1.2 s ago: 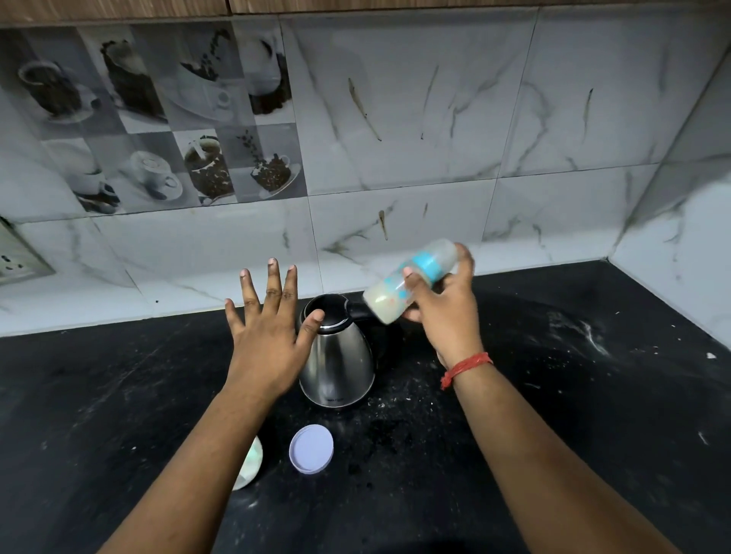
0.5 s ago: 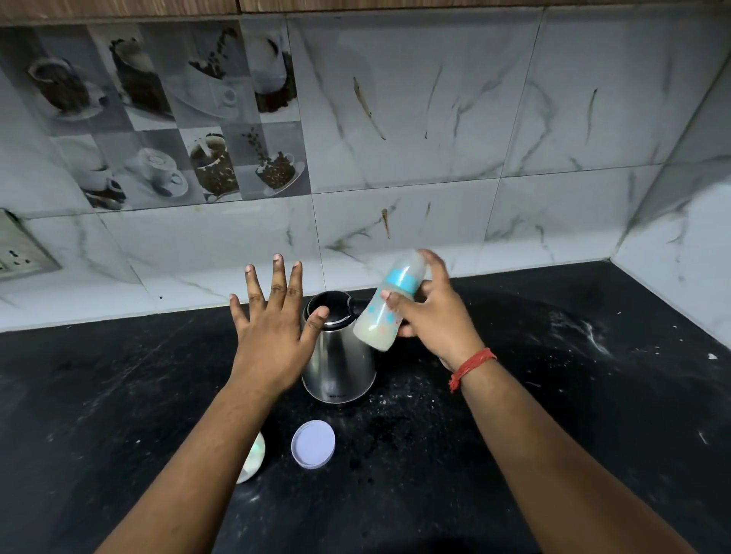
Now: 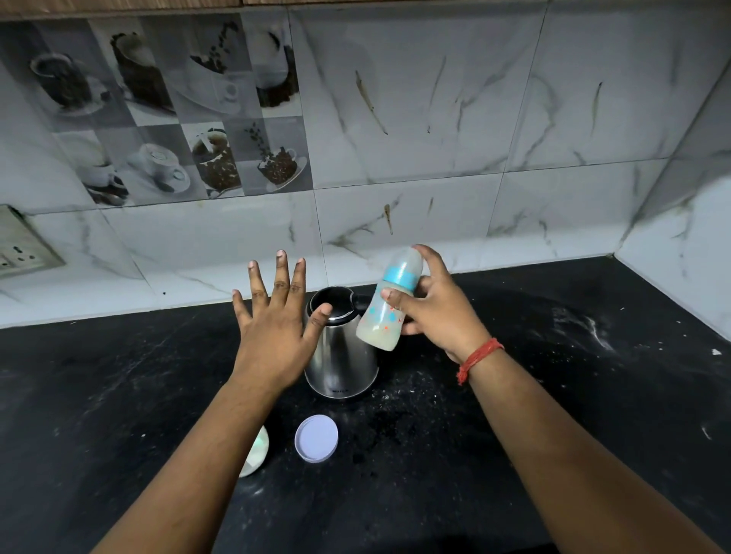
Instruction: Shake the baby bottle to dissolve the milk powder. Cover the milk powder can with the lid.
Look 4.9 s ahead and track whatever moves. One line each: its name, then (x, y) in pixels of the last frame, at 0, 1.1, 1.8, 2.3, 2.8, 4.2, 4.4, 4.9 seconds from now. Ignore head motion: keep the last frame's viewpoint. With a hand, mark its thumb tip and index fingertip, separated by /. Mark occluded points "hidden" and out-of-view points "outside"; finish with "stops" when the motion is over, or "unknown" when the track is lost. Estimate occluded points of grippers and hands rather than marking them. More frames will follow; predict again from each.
baby bottle with blue collar: (391, 298) (435, 264) (421, 276) (390, 312) (390, 322) (389, 413) stops
left hand: (325, 303)/(299, 259) (321, 303)/(294, 260) (322, 303)/(296, 259) (324, 308)/(298, 263) (332, 324)/(306, 279) (344, 404)/(322, 361) (305, 396)/(276, 350) (249, 447)/(195, 397)
right hand: (389, 286)/(417, 245) (423, 260)/(464, 238) (415, 269)/(452, 241) (385, 307)/(412, 267) (388, 313)/(413, 273) (379, 381)/(401, 338) (333, 387)/(338, 352) (294, 462)/(298, 411)

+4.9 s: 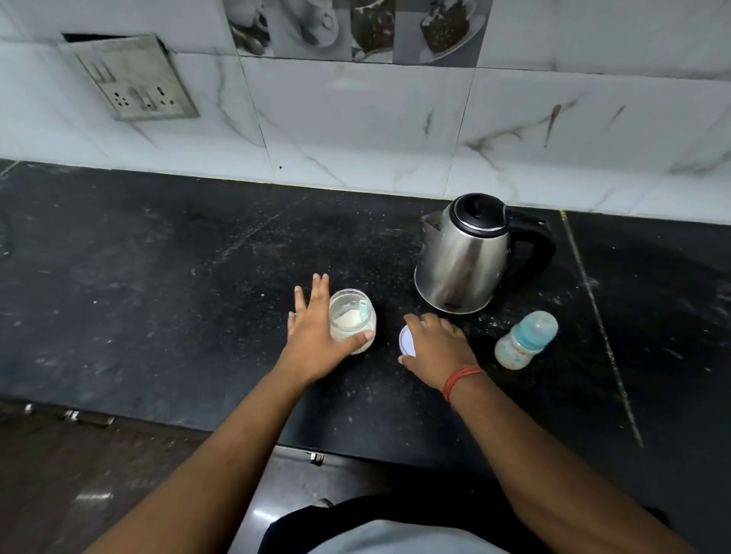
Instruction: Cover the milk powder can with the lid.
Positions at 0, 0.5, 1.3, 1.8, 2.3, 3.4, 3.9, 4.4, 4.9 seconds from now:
clear milk powder jar: (352, 320) (351, 318) (437, 296) (455, 291) (448, 289) (464, 300) (452, 303) (426, 322) (419, 331)
round lavender lid: (409, 340) (410, 338) (450, 274) (457, 277) (449, 273) (458, 280) (448, 268) (418, 306) (409, 311)
left hand: (369, 333)/(322, 275) (370, 341)/(339, 300) (453, 320)/(427, 264) (470, 318)/(454, 253) (458, 316)/(442, 252) (475, 329)/(470, 261) (467, 319)/(449, 256) (439, 345)/(423, 290) (425, 349)/(409, 301)
right hand: (399, 357)/(407, 313) (401, 352)/(406, 313) (443, 295)/(473, 277) (462, 305)/(445, 244) (466, 291)/(488, 273) (451, 292)/(457, 244) (440, 282)/(464, 240) (438, 322)/(437, 289) (429, 328)/(430, 295)

